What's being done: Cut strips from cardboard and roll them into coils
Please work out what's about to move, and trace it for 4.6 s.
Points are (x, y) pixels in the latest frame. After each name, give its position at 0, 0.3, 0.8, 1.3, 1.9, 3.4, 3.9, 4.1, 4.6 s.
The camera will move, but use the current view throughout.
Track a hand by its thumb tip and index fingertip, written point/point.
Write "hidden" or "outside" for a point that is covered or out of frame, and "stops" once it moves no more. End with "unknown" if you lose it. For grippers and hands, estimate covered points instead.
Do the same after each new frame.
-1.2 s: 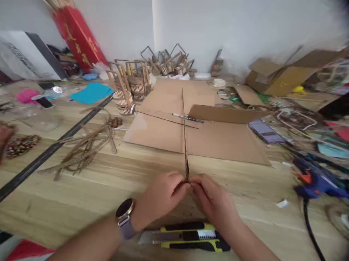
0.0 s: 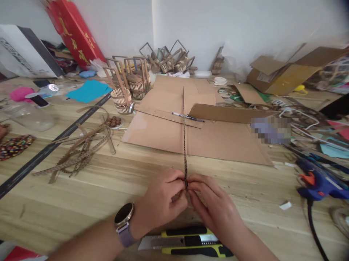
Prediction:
left hand: (183, 190)/(185, 198) (183, 191)/(185, 198) (182, 195)/(185, 203) (184, 187)/(187, 193) (180, 190)/(180, 199) (181, 185)/(191, 179) (185, 182)/(194, 173) (183, 182)/(192, 172) (182, 183)/(191, 177)
right hand: (193, 191)/(186, 192) (196, 189)/(192, 193) (202, 189)/(199, 195) (193, 192)/(189, 191) (198, 190)/(195, 197) (199, 188)/(195, 190) (195, 190)/(190, 193) (194, 190)/(187, 192) (194, 191)/(189, 195)

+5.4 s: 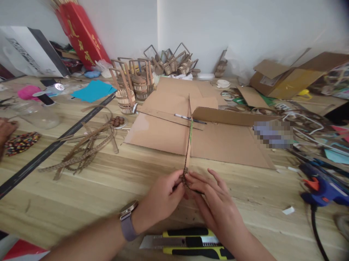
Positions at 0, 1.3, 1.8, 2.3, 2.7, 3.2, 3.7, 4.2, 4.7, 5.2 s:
long thin cardboard strip: (189, 146) (191, 147) (190, 148) (193, 149) (191, 151) (190, 152) (191, 154) (190, 155) (190, 158) (190, 159)
left hand: (185, 183)/(193, 182) (187, 184)/(195, 182) (186, 186)/(191, 187) (188, 186)/(196, 185) (189, 186)/(195, 183) (189, 186)/(195, 184) (187, 187)/(191, 193) (188, 184)/(192, 188) (188, 187)/(190, 195) (190, 185)/(190, 191)
right hand: (196, 190)/(188, 192) (197, 193)/(189, 192) (196, 190)/(193, 190) (199, 190)/(193, 185) (201, 190)/(196, 188) (199, 189)/(193, 188) (205, 187)/(197, 184) (196, 192)/(193, 189) (202, 187)/(194, 181) (199, 192)/(194, 188)

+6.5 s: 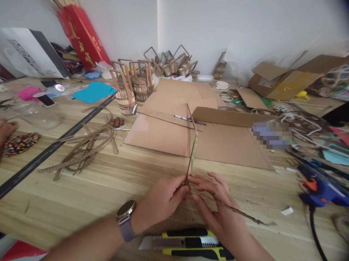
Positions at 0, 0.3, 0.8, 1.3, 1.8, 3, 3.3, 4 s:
long thin cardboard strip: (190, 163) (190, 165) (190, 167) (191, 169) (190, 171) (189, 172) (188, 174) (188, 177)
left hand: (190, 187)/(192, 189) (189, 188)/(191, 195) (191, 189)/(192, 190) (189, 187)/(189, 194) (190, 186)/(192, 189) (190, 189)/(187, 200) (191, 189)/(187, 200) (189, 196)/(187, 196)
right hand: (195, 193)/(193, 192) (199, 190)/(194, 188) (199, 191)/(193, 190) (201, 189)/(195, 186) (196, 190)/(192, 189) (207, 184)/(200, 183) (205, 185)/(198, 181) (194, 190)/(190, 187)

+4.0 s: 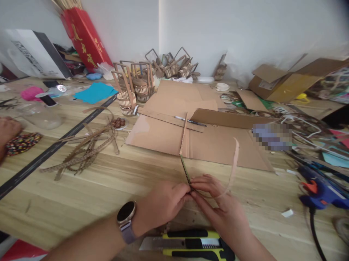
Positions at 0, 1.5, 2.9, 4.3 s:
left hand: (190, 197)/(188, 197) (194, 203)/(189, 213) (187, 190)/(186, 196) (184, 190)/(184, 198)
right hand: (194, 191)/(191, 188) (204, 189)/(202, 195) (197, 192)/(192, 192) (208, 188)/(204, 190)

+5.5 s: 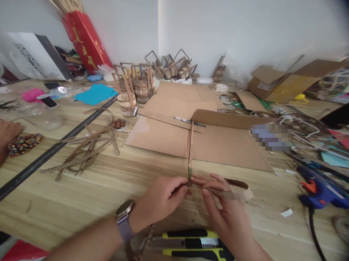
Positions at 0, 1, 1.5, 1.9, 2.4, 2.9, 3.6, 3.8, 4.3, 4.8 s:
right hand: (204, 189)/(198, 188) (204, 187)/(199, 186) (196, 192)/(192, 186) (200, 190)/(194, 188) (198, 190)/(193, 187) (197, 193)/(195, 192) (201, 190)/(193, 188) (205, 187)/(196, 187) (192, 193)/(192, 191) (200, 188)/(195, 187)

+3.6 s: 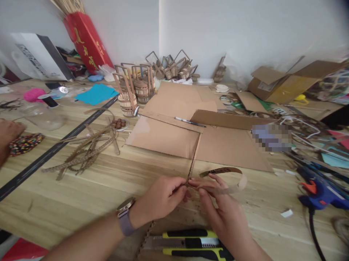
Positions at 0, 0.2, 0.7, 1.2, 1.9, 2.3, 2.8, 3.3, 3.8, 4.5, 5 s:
left hand: (188, 186)/(190, 196) (188, 189)/(192, 196) (189, 185)/(193, 188) (187, 186)/(191, 195) (190, 186)/(193, 190) (188, 188)/(191, 197) (190, 186)/(192, 190) (190, 188)/(192, 196) (191, 188)/(190, 196) (189, 189)/(193, 196) (190, 186)/(193, 188)
right hand: (201, 190)/(193, 188) (205, 187)/(196, 187) (192, 193)/(192, 191) (200, 188)/(195, 186) (194, 191)/(192, 189) (203, 188)/(198, 185) (193, 192)/(192, 189) (199, 189)/(197, 189) (197, 193)/(193, 191) (202, 190)/(199, 189) (194, 193)/(192, 191)

